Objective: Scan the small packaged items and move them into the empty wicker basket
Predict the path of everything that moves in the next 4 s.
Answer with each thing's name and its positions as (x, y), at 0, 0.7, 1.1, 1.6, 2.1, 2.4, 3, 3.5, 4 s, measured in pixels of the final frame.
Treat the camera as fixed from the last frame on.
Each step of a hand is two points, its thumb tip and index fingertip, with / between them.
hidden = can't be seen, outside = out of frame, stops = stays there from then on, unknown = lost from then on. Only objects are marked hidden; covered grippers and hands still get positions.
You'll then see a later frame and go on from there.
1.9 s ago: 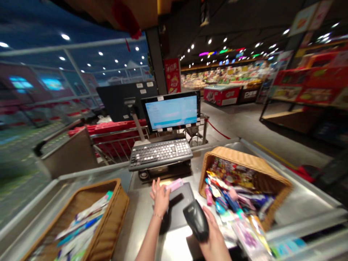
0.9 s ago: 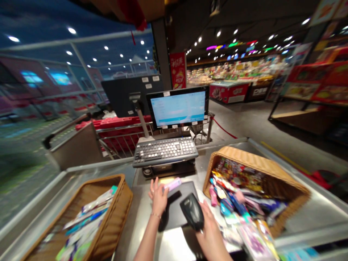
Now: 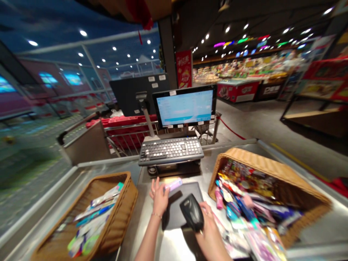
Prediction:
black handheld barcode scanner: (191, 212) (190, 213) (188, 214) (181, 216) (175, 220) (171, 222) (166, 223) (162, 223) (160, 226)
small pink package: (174, 185) (170, 186) (167, 186) (162, 188) (156, 188) (153, 190) (147, 190) (143, 190) (136, 191)
left hand: (166, 187)/(168, 188) (162, 190)/(164, 191) (160, 190)/(162, 192) (155, 192)/(157, 193) (148, 194)/(150, 195) (145, 196)/(147, 197) (138, 197)/(141, 198) (133, 198)/(136, 199) (127, 199)/(130, 198)
right hand: (199, 225)/(190, 209) (197, 229)/(190, 207) (195, 229)/(188, 208) (189, 230)/(181, 209) (181, 233)/(176, 212) (181, 235)/(172, 214) (175, 235)/(167, 215) (172, 232)/(162, 214) (168, 234)/(160, 216)

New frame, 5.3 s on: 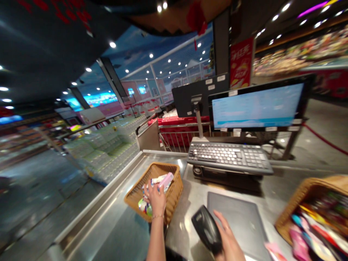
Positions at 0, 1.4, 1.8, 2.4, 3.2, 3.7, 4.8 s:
black handheld barcode scanner: (207, 228) (219, 232) (223, 233) (228, 233) (239, 237) (250, 244) outside
left hand: (160, 186)/(161, 186) (185, 183)/(184, 180) unknown
right hand: (216, 244)/(206, 218) (223, 249)/(218, 224) (229, 250)/(222, 225) (234, 251)/(228, 226) (248, 260)/(239, 227) outside/(250, 234) outside/(270, 253)

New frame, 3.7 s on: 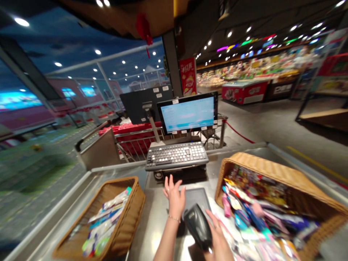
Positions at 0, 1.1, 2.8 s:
black handheld barcode scanner: (198, 226) (211, 238) (214, 240)
right hand: (204, 243)/(198, 218) (220, 254)/(211, 225) (221, 253)/(213, 225)

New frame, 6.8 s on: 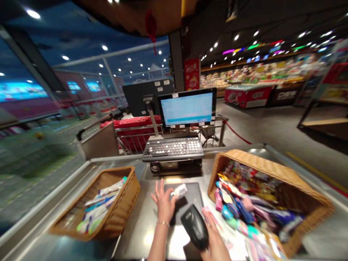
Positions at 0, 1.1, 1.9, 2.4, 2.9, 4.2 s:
black handheld barcode scanner: (195, 226) (193, 225) (192, 224) (192, 226) hidden (173, 228)
small white printed packet: (179, 191) (170, 191) (167, 190) (167, 190) (164, 189) (150, 189)
left hand: (174, 195)/(174, 193) (166, 195)/(166, 192) (162, 196)/(163, 192) (161, 196)/(161, 192) (159, 195)/(159, 192) (144, 197)/(143, 193)

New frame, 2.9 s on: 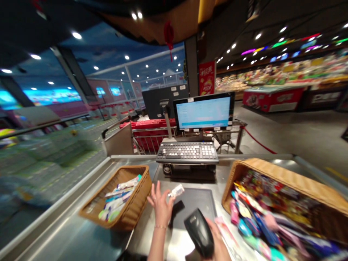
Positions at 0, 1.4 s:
small white printed packet: (176, 191) (162, 189)
left hand: (171, 196)/(171, 193) (157, 196)/(156, 192)

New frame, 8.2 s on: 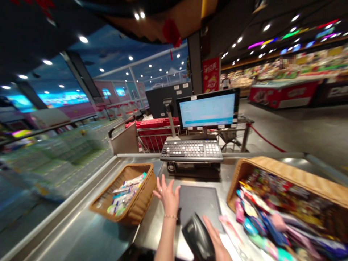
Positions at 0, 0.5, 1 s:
left hand: (176, 186)/(175, 181) (187, 189)/(186, 183) (192, 190)/(191, 184)

